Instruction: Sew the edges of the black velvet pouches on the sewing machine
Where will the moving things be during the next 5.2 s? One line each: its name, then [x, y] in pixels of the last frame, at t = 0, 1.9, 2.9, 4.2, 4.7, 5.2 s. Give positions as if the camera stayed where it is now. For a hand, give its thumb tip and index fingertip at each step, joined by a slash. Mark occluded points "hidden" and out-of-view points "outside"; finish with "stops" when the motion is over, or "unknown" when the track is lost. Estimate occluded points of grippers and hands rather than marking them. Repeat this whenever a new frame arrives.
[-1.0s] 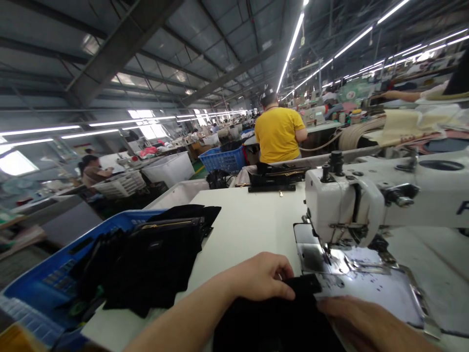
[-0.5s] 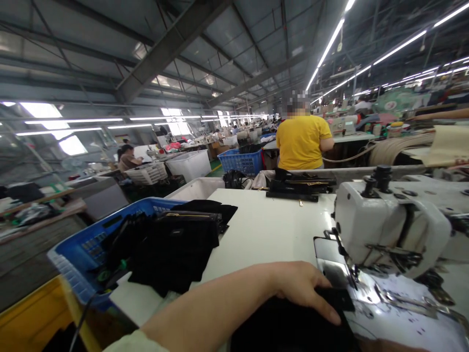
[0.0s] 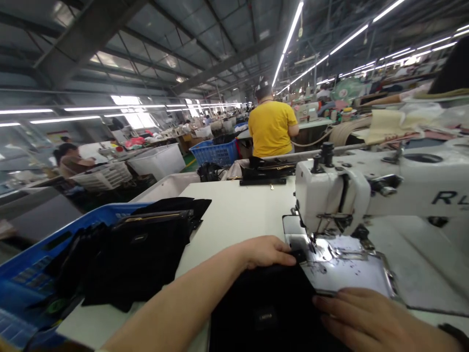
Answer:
black velvet zipper pouch: [265, 309] [288, 268] [287, 271] [290, 259] [296, 256] [289, 255]
left hand: [296, 264]/[295, 269] [307, 235]/[318, 235] [307, 235]/[316, 236] unknown
right hand: [357, 338]/[323, 324] [344, 296]/[323, 296] [350, 296]/[319, 289] [328, 277]/[317, 271] [329, 277]/[318, 269] [332, 276]/[326, 278]

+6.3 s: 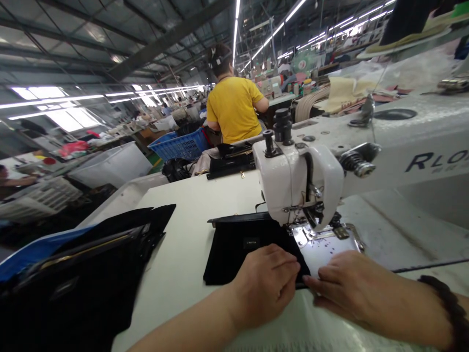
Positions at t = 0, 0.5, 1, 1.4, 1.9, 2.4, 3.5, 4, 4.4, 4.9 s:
black velvet zipper pouch: [249, 248] [251, 250] [252, 250] [251, 247] [245, 234] [242, 222] [244, 287] [269, 301] [282, 328] [285, 337]
left hand: [297, 273]/[307, 270] [303, 280]/[306, 278] [302, 286]/[304, 276] [298, 283]/[301, 274] [291, 261]/[293, 253] [286, 241]/[284, 242] [286, 255]/[285, 242] outside/[314, 344] outside outside
right hand: [312, 295]/[308, 289] [320, 304]/[321, 300] [332, 305]/[328, 298] [321, 298]/[313, 283] [307, 267]/[303, 260] [307, 266]/[299, 253] [308, 267]/[299, 254] outside unknown

